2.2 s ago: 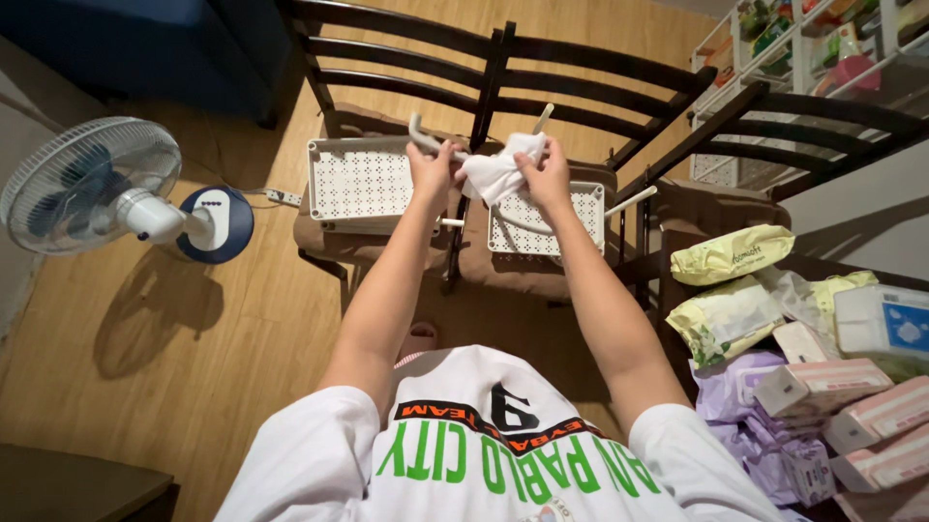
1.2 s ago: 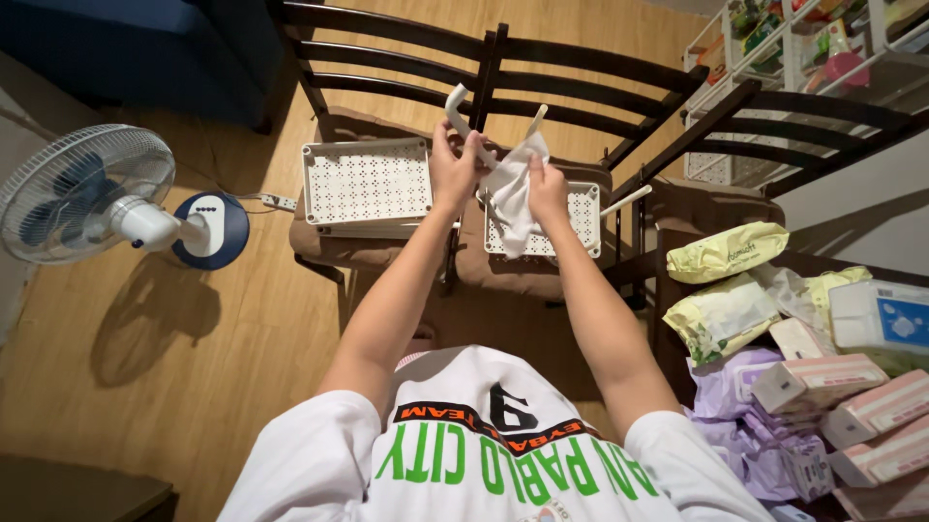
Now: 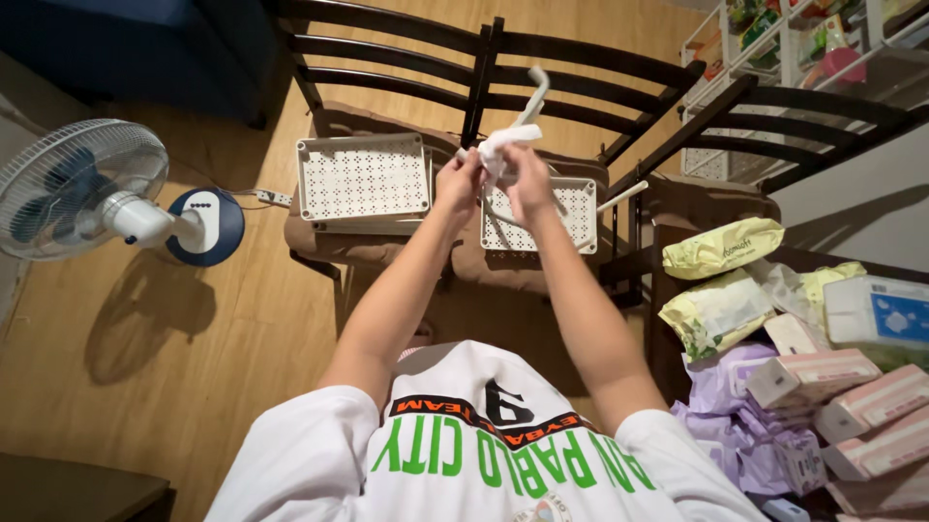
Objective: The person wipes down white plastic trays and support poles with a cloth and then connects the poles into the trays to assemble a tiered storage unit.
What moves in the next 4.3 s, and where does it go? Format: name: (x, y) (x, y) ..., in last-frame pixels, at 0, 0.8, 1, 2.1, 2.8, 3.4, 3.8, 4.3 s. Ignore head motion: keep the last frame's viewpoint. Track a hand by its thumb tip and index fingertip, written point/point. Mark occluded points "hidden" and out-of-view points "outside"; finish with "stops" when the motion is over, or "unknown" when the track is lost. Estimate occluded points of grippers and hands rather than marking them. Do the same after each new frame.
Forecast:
white cloth wipe: (501, 146) (505, 147) (530, 136) (494, 174) (489, 150) (505, 137) (538, 120) (549, 109)
white plastic U-shaped handle: (518, 126) (546, 137) (525, 142) (428, 123) (510, 135) (496, 151) (504, 161) (495, 148)
left hand: (471, 148)/(481, 150) (494, 158)/(501, 162) (480, 156)/(486, 155) (450, 136)/(466, 140) (490, 163)/(496, 180) (477, 168)/(482, 191) (483, 180)/(479, 205) (471, 164)/(482, 187)
right hand: (513, 147)/(504, 140) (537, 133)/(530, 135) (557, 125)/(546, 131) (510, 180)/(503, 177) (504, 147)/(497, 144) (506, 132)/(507, 131) (531, 136)/(530, 124) (549, 121)/(546, 111)

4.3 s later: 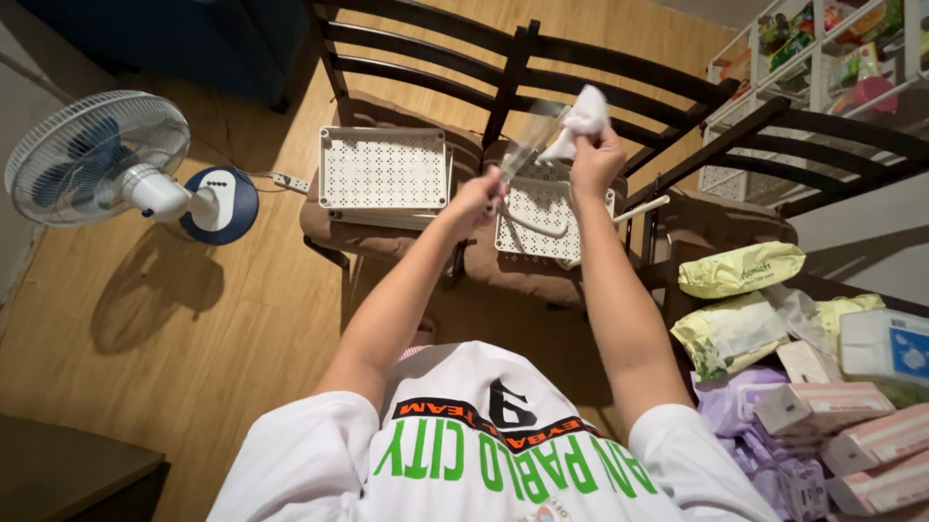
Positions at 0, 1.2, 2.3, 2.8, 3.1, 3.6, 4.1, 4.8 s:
white cloth wipe: (581, 119) (452, 181) (530, 308) (529, 311) (488, 333) (441, 404) (407, 408) (373, 423)
white plastic U-shaped handle: (523, 152) (408, 192) hidden hidden hidden (393, 400) (393, 400) (377, 382)
left hand: (496, 166)/(505, 190) (361, 179)/(345, 168) (472, 263)/(465, 251) (469, 302)/(458, 293) (434, 354)/(424, 349) (386, 428)/(387, 427) (368, 412)/(368, 412) (347, 408)/(348, 410)
right hand: (579, 131)/(578, 121) (446, 189)/(454, 175) (522, 301)/(523, 304) (522, 313)/(524, 318) (490, 318)/(489, 329) (434, 395)/(433, 379) (390, 394)/(381, 392) (362, 417)/(366, 389)

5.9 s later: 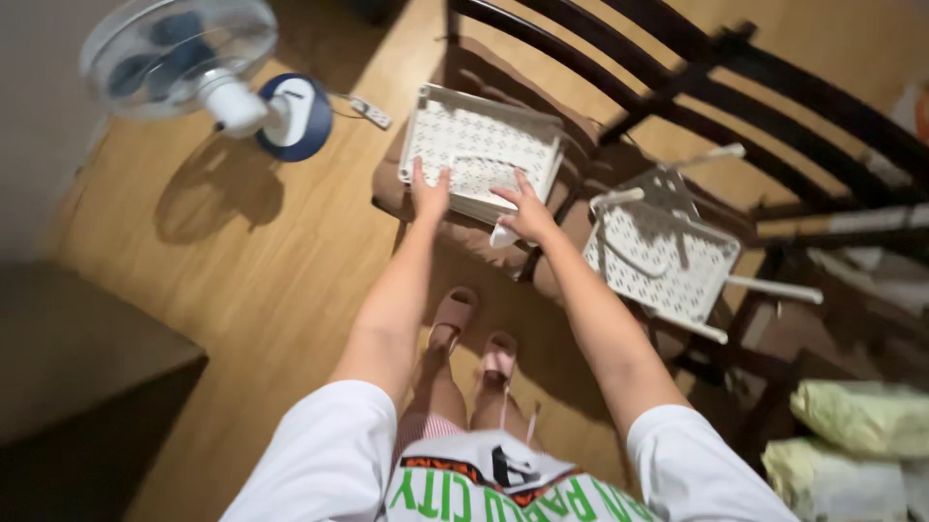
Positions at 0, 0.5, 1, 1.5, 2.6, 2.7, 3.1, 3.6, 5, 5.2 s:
white cloth wipe: (504, 233) (596, 297) (593, 282) (597, 261) (682, 153) (681, 155) (675, 154) (684, 164) (718, 165) (717, 153)
white plastic U-shaped handle: (629, 261) (629, 261) (629, 261) (643, 218) (667, 176) (674, 180) (685, 187) (666, 208) (686, 199) (685, 191)
left hand: (450, 165)/(421, 151) (550, 235)/(548, 232) (540, 239)/(541, 239) (587, 233)/(585, 225) (658, 139)/(663, 181) (654, 153)/(667, 179) (668, 161)/(666, 191) (656, 175)/(657, 206) (675, 172)/(662, 204) (672, 170)/(666, 201)
right hand: (503, 220)/(495, 187) (598, 289)/(608, 265) (602, 267)/(608, 254) (603, 254)/(617, 238) (711, 172)/(707, 146) (705, 166)/(710, 145) (705, 143)/(671, 145) (704, 152)/(706, 129) (741, 147)/(763, 118) (738, 140)/(767, 121)

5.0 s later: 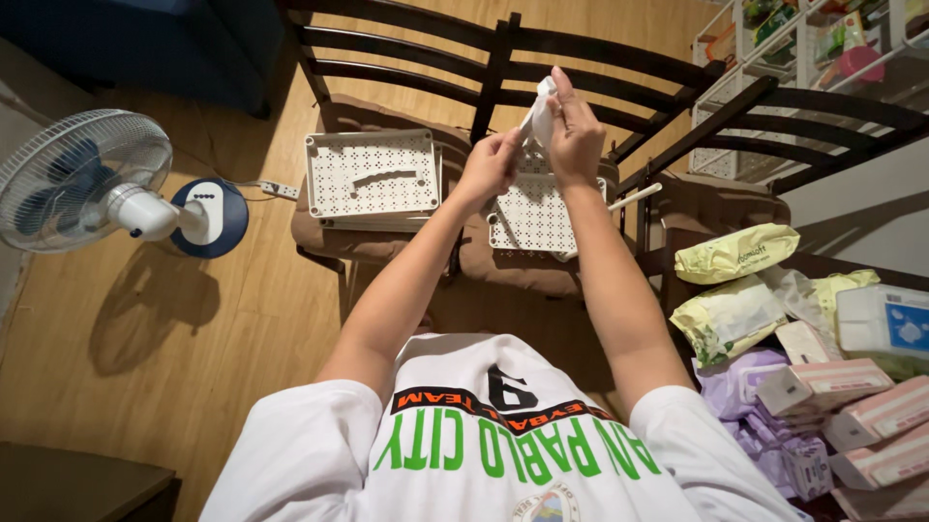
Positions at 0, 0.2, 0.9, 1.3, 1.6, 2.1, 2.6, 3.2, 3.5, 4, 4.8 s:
white cloth wipe: (541, 113) (539, 106) (577, 83) (528, 130) (535, 109) (534, 128) (509, 130) (535, 124) (524, 121) (522, 132) (530, 131)
white plastic U-shaped handle: (523, 138) (520, 132) (502, 116) (515, 139) (519, 132) (517, 138) (500, 126) (519, 138) (512, 120) (510, 128) (515, 141)
left hand: (517, 128)/(520, 157) (513, 127)/(520, 154) (501, 125)/(505, 143) (522, 136)/(515, 139) (523, 131)/(516, 134) (517, 142)/(511, 150) (492, 121)/(497, 143) (504, 155)/(510, 176) (496, 141)/(510, 159) (494, 146)/(507, 167) (497, 155)/(498, 176)
right hand: (551, 95)/(555, 70) (548, 92)/(561, 73) (621, 63)/(625, 50) (535, 86)/(538, 104) (567, 61)/(549, 104) (564, 82)/(544, 115) (526, 112)/(497, 117) (528, 108)/(517, 105) (551, 104)/(488, 115) (546, 103)/(512, 107) (544, 97)/(514, 108)

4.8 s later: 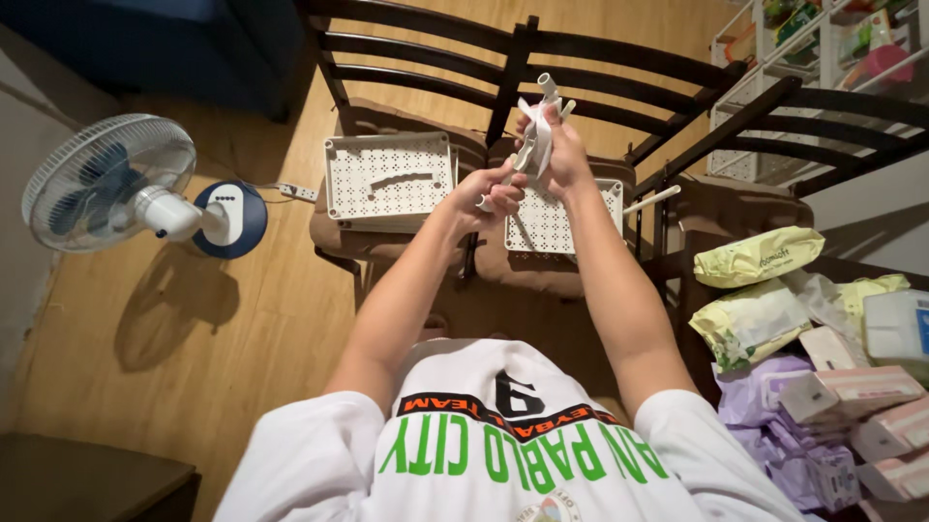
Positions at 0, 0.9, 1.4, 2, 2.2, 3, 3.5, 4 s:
white cloth wipe: (541, 135) (555, 112) (513, 155) (490, 170) (492, 171) (522, 143) (535, 152) (531, 149)
white plastic U-shaped handle: (527, 145) (535, 159) (528, 120) (463, 132) (454, 134) (498, 121) (509, 137) (508, 140)
left hand: (509, 159)/(510, 181) (522, 170)/(519, 193) (499, 165)/(507, 184) (444, 113)/(453, 109) (429, 119)/(438, 112) (487, 138)/(489, 150) (499, 149)/(496, 159) (495, 155)/(497, 160)
right hand: (556, 101)/(526, 113) (564, 91)/(552, 82) (519, 130)/(512, 146) (482, 177)/(486, 172) (489, 172)/(481, 160) (528, 129)/(520, 118) (539, 128)/(530, 129) (533, 127)/(527, 126)

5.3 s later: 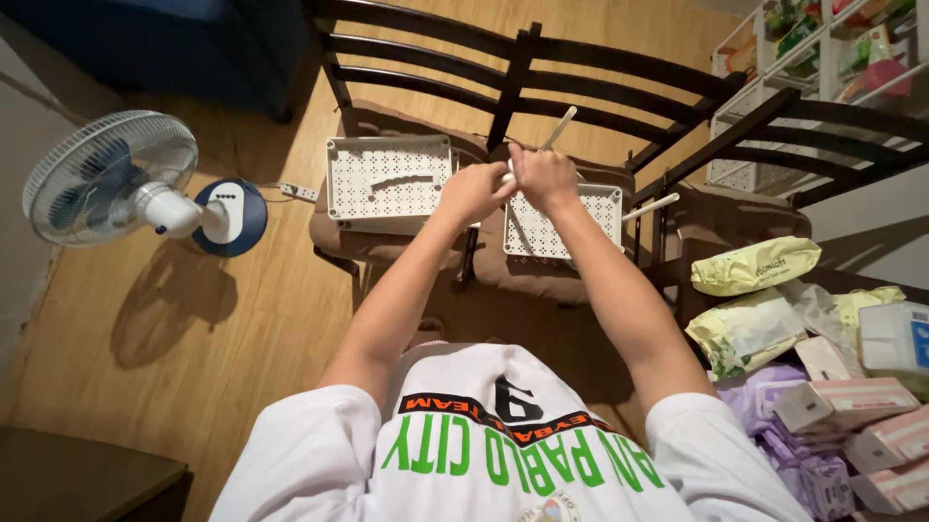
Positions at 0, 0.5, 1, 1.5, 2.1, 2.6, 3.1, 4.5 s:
white cloth wipe: (511, 170) (550, 150) (506, 131) (491, 165) (512, 168) (562, 106) (477, 215) (473, 202)
white plastic U-shaped handle: (507, 178) (515, 148) (515, 135) (505, 125) (468, 163) (470, 141) (447, 160) (436, 212)
left hand: (521, 184)/(502, 183) (487, 162)/(483, 167) (494, 164)/(501, 181) (488, 158)/(481, 190) (441, 129)/(440, 130) (431, 139)/(436, 143) (410, 167)/(411, 165) (409, 229)/(408, 229)
right hand: (513, 147)/(525, 175) (568, 116)/(546, 144) (524, 126)/(514, 112) (497, 131)/(485, 146) (514, 129)/(510, 140) (509, 140)/(487, 116) (531, 166)/(526, 153) (472, 214)/(474, 209)

